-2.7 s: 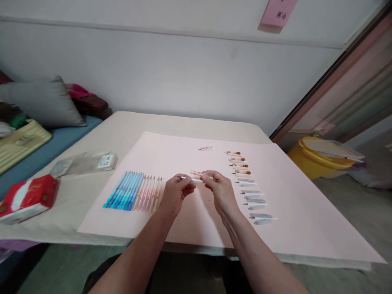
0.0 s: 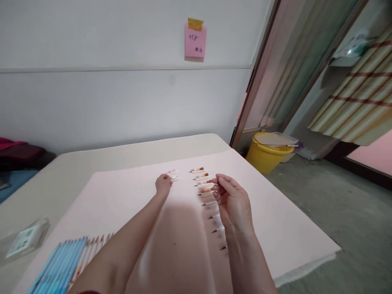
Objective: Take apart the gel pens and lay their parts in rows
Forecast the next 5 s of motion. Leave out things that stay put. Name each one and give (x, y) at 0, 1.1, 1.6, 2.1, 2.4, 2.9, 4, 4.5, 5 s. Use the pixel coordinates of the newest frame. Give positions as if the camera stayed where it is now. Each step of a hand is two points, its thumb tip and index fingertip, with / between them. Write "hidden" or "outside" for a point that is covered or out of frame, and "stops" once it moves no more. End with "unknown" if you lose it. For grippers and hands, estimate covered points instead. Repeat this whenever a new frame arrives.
pink gel pen: (102, 269) (102, 269) (102, 269) (102, 269) (102, 269) (115, 256) (125, 233) (116, 245) (124, 240)
left hand: (171, 178)/(171, 178) (171, 184)/(173, 184) (171, 183)/(172, 181) (96, 216)/(97, 216) (92, 259)/(93, 262) (110, 257)/(111, 257) (129, 235)/(131, 236) (113, 234)/(117, 233) (114, 236)/(116, 230)
right hand: (219, 177)/(219, 175) (218, 177)/(217, 175) (219, 177)/(218, 176) (208, 182)/(207, 180) (178, 195)/(180, 192) (153, 219)/(155, 218) (134, 244)/(137, 245) (130, 254)/(131, 257) (133, 245)/(139, 239)

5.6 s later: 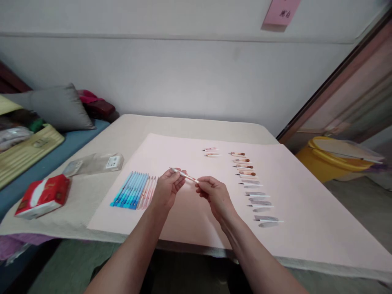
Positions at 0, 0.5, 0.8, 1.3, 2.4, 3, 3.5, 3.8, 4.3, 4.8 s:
right hand: (200, 180)/(200, 183) (202, 179)/(201, 182) (203, 178)/(202, 181) (204, 177)/(203, 178) (206, 176)/(207, 177) (213, 174)/(214, 174) (211, 176)/(211, 174) (213, 175)/(212, 174) (214, 174)/(213, 172) (209, 177)/(209, 176)

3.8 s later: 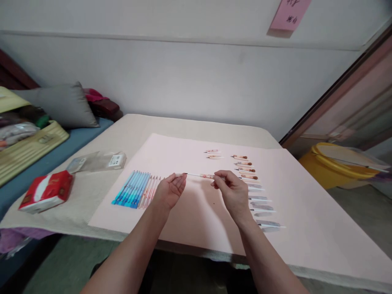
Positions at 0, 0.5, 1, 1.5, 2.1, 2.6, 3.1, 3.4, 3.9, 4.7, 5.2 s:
pink gel pen: (196, 176) (195, 175) (194, 175) (191, 177) (192, 178) (191, 179) (192, 178) (194, 181) (194, 182) (195, 185) (200, 182)
left hand: (176, 174)/(179, 173) (177, 172)/(177, 172) (176, 171)/(175, 171) (179, 174)/(177, 172) (189, 178)/(186, 178) (187, 176)/(186, 176) (183, 174)/(181, 175) (194, 180)/(194, 179) (198, 184)/(195, 183) (194, 181)/(193, 181) (194, 180)/(192, 181)
right hand: (216, 177)/(215, 175) (217, 175)/(216, 174) (211, 179)/(211, 178) (206, 180)/(207, 179) (206, 180)/(208, 179) (204, 182)/(206, 181) (209, 178)/(209, 177) (203, 181)/(203, 180) (200, 184)/(199, 182) (202, 186)/(200, 182) (236, 165)/(235, 163)

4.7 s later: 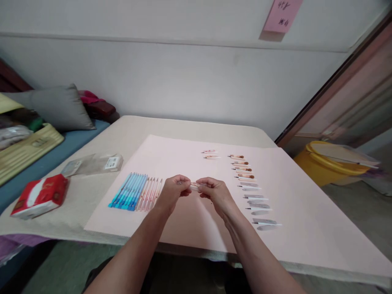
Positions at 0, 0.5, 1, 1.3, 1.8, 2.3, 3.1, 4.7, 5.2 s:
pink gel pen: (192, 185) (197, 183) (209, 174) (214, 163) stops
left hand: (191, 182)/(190, 182) (191, 181)/(189, 181) (206, 171)/(202, 171) (212, 161)/(209, 160) unknown
right hand: (199, 186)/(197, 182) (232, 165)/(230, 163) (294, 159)/(292, 157) (299, 158)/(295, 158) (296, 158)/(291, 157) stops

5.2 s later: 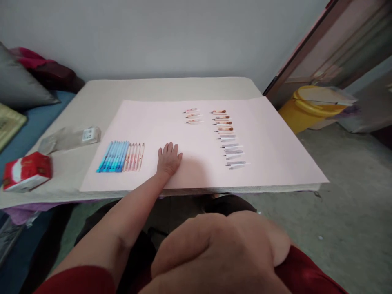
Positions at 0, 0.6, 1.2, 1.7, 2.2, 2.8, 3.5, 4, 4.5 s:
left hand: (182, 154)/(178, 145) (191, 168)/(193, 155) (178, 190)/(191, 184) (175, 170)/(174, 155) (180, 163)/(186, 159) (189, 162)/(192, 154) (195, 177)/(198, 172) (186, 172)/(190, 165) (145, 149)/(145, 151)

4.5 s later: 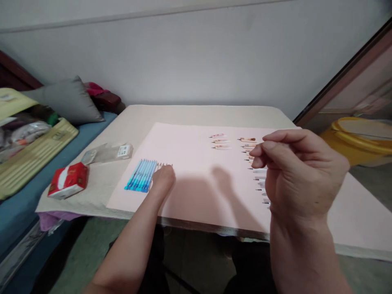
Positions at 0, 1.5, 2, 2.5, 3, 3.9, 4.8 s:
pink gel pen: (170, 172) (188, 157) (190, 158) (191, 160) (193, 161) (193, 162) (195, 158)
left hand: (171, 171)/(171, 172) (187, 154)/(188, 151) (187, 154)/(186, 151) (186, 154)/(184, 149) (185, 154)/(183, 149) (190, 158)/(188, 152) (184, 154)/(181, 156)
right hand: (266, 142)/(269, 140) (199, 165)/(197, 173) (200, 166)/(198, 174) (201, 167)/(200, 174) (203, 166)/(202, 173) (203, 165)/(204, 173) (210, 162)/(210, 163)

